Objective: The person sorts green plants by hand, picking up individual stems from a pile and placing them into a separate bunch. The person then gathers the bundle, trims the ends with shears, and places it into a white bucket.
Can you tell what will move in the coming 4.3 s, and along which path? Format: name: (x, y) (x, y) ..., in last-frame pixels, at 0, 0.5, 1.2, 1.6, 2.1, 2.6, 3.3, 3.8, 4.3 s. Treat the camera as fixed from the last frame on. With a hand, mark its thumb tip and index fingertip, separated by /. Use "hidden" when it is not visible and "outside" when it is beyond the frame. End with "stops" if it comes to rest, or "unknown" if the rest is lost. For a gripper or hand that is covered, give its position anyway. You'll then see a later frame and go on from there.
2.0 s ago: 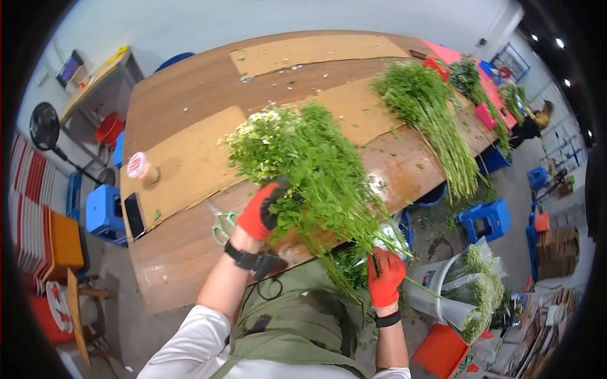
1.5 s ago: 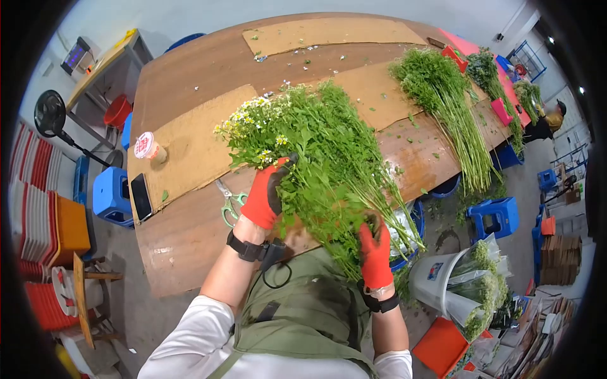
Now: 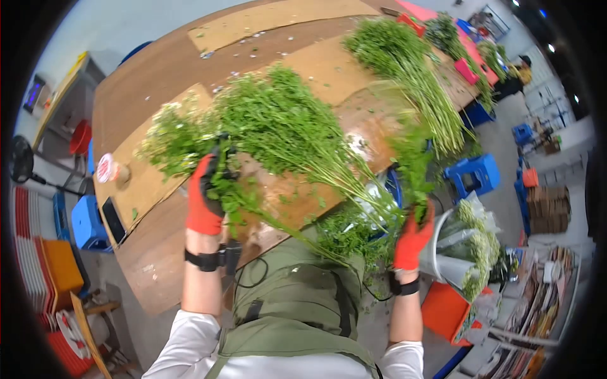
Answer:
bunch of white daisy-like flowers: (213, 175) (211, 185) (207, 187) (226, 173) (236, 168) (209, 169) (211, 165) (194, 173) (207, 181)
left hand: (214, 162)/(222, 150) (204, 161)/(210, 145) (198, 169)/(207, 160) (220, 168)/(223, 156) (246, 190)/(249, 167) (216, 180)/(216, 147) (205, 145)/(215, 137) (181, 155)/(194, 145) (195, 162)/(204, 155)
right hand: (412, 210)/(421, 196) (406, 195)/(408, 188) (314, 171)/(316, 159) (327, 194)/(330, 184) (276, 193)/(276, 169) (335, 224)/(338, 218) (333, 230)/(339, 225) (363, 222)/(366, 213) (327, 161)/(333, 151)

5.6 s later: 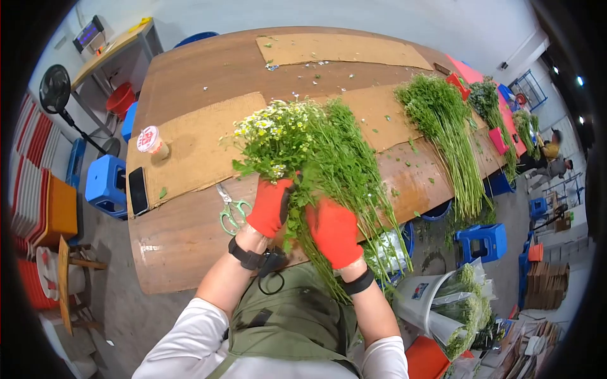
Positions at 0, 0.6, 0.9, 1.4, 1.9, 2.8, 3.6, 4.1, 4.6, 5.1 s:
bunch of white daisy-like flowers: (292, 185) (286, 170) (267, 169) (278, 186) (245, 173) (297, 195) (320, 211) (299, 203) (328, 228) (248, 190)
left hand: (289, 191)/(300, 175) (274, 155)/(279, 144) (262, 147)/(267, 137) (277, 159)/(285, 150) (244, 145)/(254, 142) (266, 161)/(279, 155) (276, 160)/(290, 154) (264, 168)/(281, 152) (269, 184)/(272, 198) (198, 157)/(223, 140)
right hand: (310, 209)/(318, 203) (390, 265)/(402, 250) (345, 236)/(349, 228) (355, 243)/(351, 235) (373, 277)/(379, 269) (372, 256)/(390, 238) (349, 258)/(360, 248) (414, 301)/(414, 284) (338, 256)/(343, 246) (417, 292)/(413, 295)

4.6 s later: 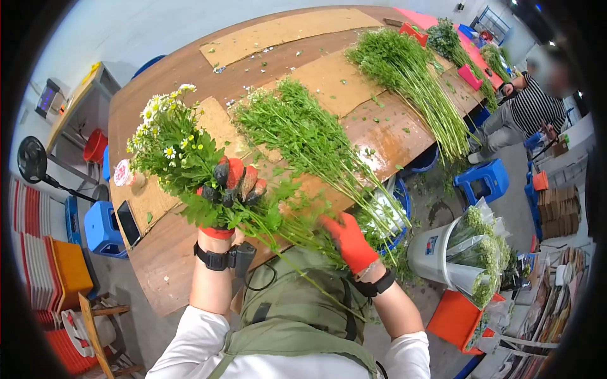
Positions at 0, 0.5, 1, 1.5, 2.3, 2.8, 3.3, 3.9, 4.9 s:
bunch of white daisy-like flowers: (228, 194) (193, 188) (237, 175) (254, 175) (281, 150) (425, 35) (447, 48) stops
left hand: (205, 175)/(216, 187) (150, 172)/(164, 150) (184, 155)/(200, 134) (210, 146)/(228, 129) (210, 140)/(219, 124) (241, 150)/(256, 141) (261, 188)/(269, 180) (268, 196)/(276, 193) (267, 196)/(276, 195)
right hand: (316, 229)/(321, 218) (423, 247)/(420, 251) (316, 231)/(324, 221) (415, 235)/(429, 215) (358, 264)/(366, 248) (435, 190)/(443, 186) (352, 171)/(361, 152) (337, 189)/(345, 171) (336, 189)/(345, 171)

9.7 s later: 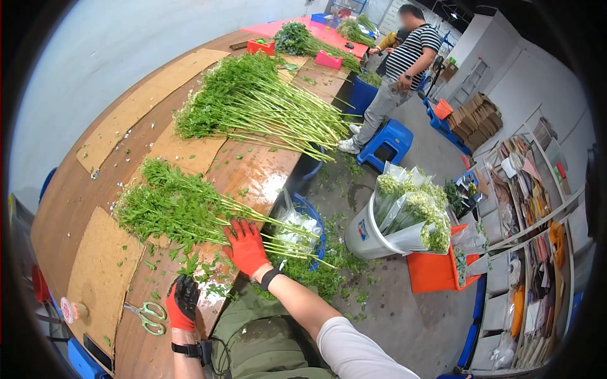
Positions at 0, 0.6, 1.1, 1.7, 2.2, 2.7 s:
leafy green flower stems: hidden hidden hidden (197, 214) (176, 207) (171, 205)
left hand: (179, 284)/(183, 276) (179, 284)/(183, 276) (177, 284)/(182, 275) (178, 283)/(183, 275) (175, 284)/(181, 277) (160, 273)/(168, 263)

